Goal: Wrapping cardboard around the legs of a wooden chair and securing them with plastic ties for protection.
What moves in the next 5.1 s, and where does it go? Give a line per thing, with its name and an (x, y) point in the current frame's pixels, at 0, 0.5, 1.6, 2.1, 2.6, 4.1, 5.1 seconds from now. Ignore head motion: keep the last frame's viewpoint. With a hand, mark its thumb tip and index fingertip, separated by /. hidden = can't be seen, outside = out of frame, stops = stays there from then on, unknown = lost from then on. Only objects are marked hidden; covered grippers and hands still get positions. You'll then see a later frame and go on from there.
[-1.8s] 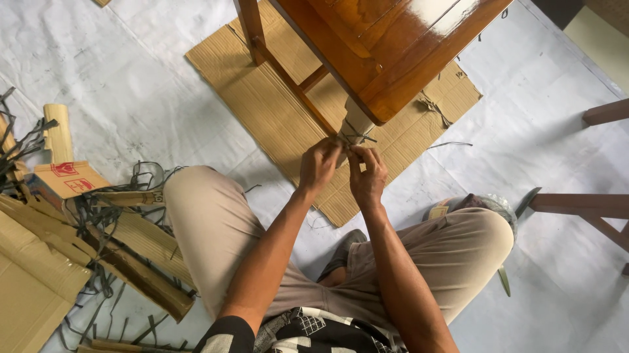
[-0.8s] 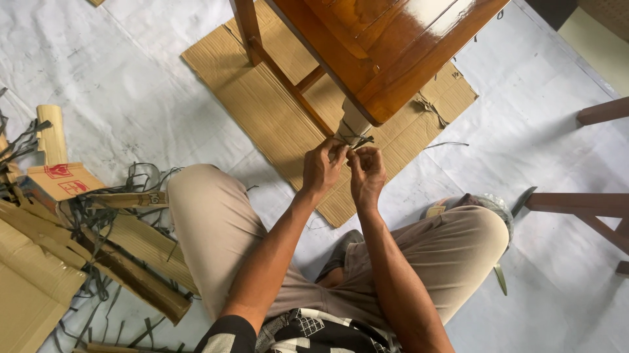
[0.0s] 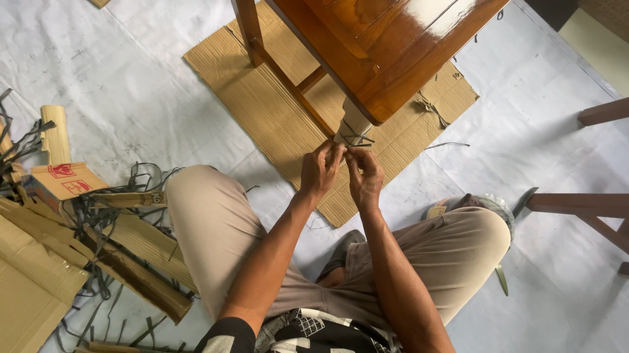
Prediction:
black plastic tie: hidden hidden hidden hidden hidden (231, 201) (327, 147)
left hand: (343, 145)/(342, 150) (343, 150)/(345, 145) (341, 149)/(339, 144) (328, 169)/(324, 164) (285, 186)/(279, 180) (222, 198)/(220, 193) (315, 173)/(315, 166)
right hand: (348, 155)/(350, 150) (348, 154)/(349, 151) (369, 160)/(372, 162) (351, 168)/(352, 169) (302, 186)/(303, 186) (257, 193)/(258, 191) (333, 159)/(330, 161)

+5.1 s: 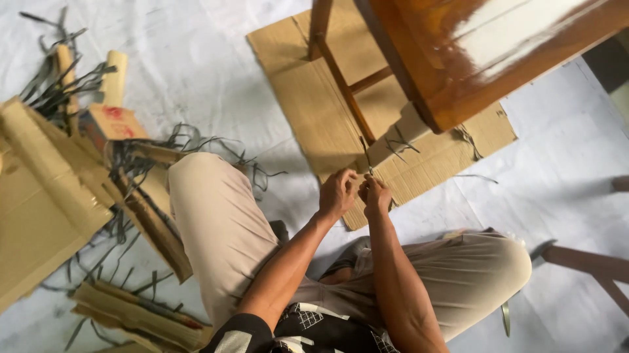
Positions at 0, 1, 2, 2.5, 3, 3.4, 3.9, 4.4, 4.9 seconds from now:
black plastic tie: (368, 162) (391, 153) (381, 176) (379, 174) stops
left hand: (352, 183)/(354, 177) (378, 143)/(380, 142) (373, 170)/(372, 169) (377, 174)/(377, 175) (377, 177)/(377, 175) (375, 177)/(376, 175) (375, 175)/(370, 174) (379, 172)/(374, 172) (373, 170)/(375, 171)
right hand: (368, 175)/(365, 176) (404, 161)/(406, 157) (384, 183)/(382, 186) (374, 184)/(372, 184) (386, 182)/(386, 176) (382, 182)/(385, 179) (383, 183)/(381, 170) (381, 178)/(382, 176) (381, 177)/(382, 176)

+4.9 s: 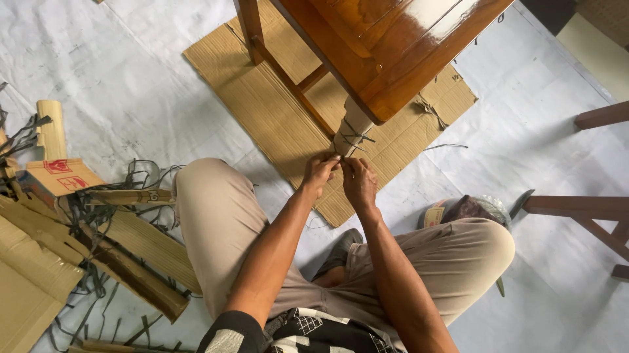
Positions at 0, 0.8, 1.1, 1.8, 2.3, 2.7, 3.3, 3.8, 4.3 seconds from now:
right hand: (344, 162)/(345, 161) (346, 164)/(343, 158) (349, 161)/(353, 159) (359, 157)/(362, 158) (361, 151)/(366, 153) (358, 155)/(362, 157) (351, 163)/(349, 163) (346, 163)/(347, 158) (346, 162)/(346, 158)

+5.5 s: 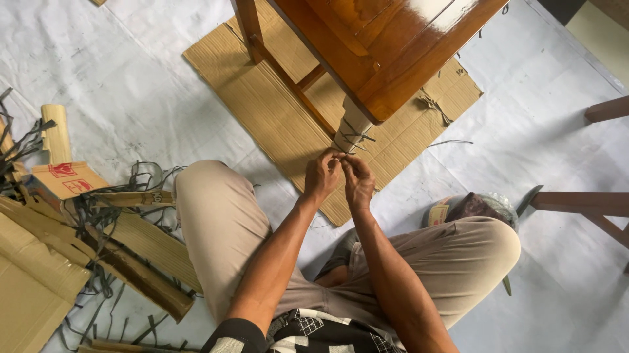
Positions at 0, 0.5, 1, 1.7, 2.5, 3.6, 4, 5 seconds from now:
left hand: (337, 159)/(341, 155) (339, 157)/(340, 152) (341, 156)/(341, 155) (340, 154)/(339, 155) (348, 161)/(349, 167) (346, 160)/(343, 165) (344, 162)/(337, 163) (255, 201)/(248, 200)
right hand: (344, 162)/(345, 157) (347, 160)/(347, 156) (346, 161)/(345, 157) (352, 165)/(356, 167) (349, 171)/(353, 174) (343, 176)/(348, 180) (340, 186)/(345, 189) (272, 206)/(277, 206)

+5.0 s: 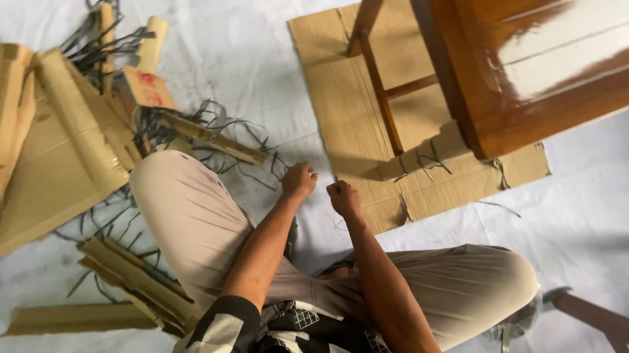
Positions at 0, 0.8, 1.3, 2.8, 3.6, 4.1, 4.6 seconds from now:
long black plastic tie: hidden (253, 191) (283, 186) (350, 187) (399, 220) (437, 222) (434, 194)
left hand: (317, 174)/(311, 171) (257, 193)/(245, 182) (286, 191)/(279, 187) (351, 194)/(352, 181) (411, 215)/(413, 212) (414, 189)/(417, 187) (421, 183)/(437, 160)
right hand: (329, 186)/(332, 189) (279, 201)/(284, 199) (302, 195)/(307, 196) (383, 223)/(384, 222) (414, 220)/(407, 218) (453, 219)/(448, 222) (438, 197)/(441, 200)

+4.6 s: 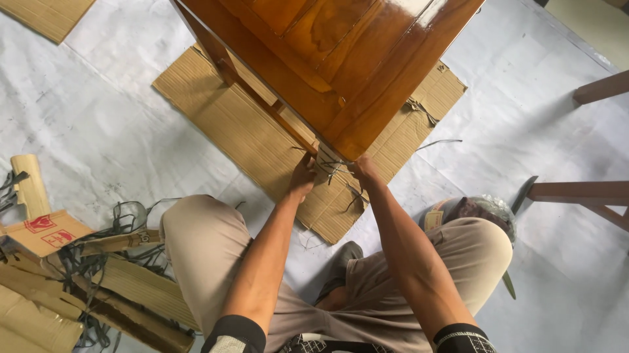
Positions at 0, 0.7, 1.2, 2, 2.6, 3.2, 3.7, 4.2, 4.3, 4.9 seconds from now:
long black plastic tie: (339, 169) (323, 183) (305, 195) (302, 201) stops
left hand: (314, 174)/(315, 144) (296, 179)/(295, 179) (302, 192)/(301, 191) (306, 199)/(304, 200) (304, 205)/(304, 203) (296, 197)/(295, 198) (295, 191)/(300, 193) (300, 196)/(304, 195) (303, 199)/(305, 195) (296, 203)/(292, 204)
right hand: (350, 165)/(354, 165) (338, 175)/(336, 178) (308, 207)/(309, 205) (312, 213)/(310, 207) (302, 199)/(305, 198) (303, 204)/(301, 199) (302, 203)/(302, 203) (305, 199)/(307, 197) (304, 199)/(304, 197) (307, 200)/(311, 200)

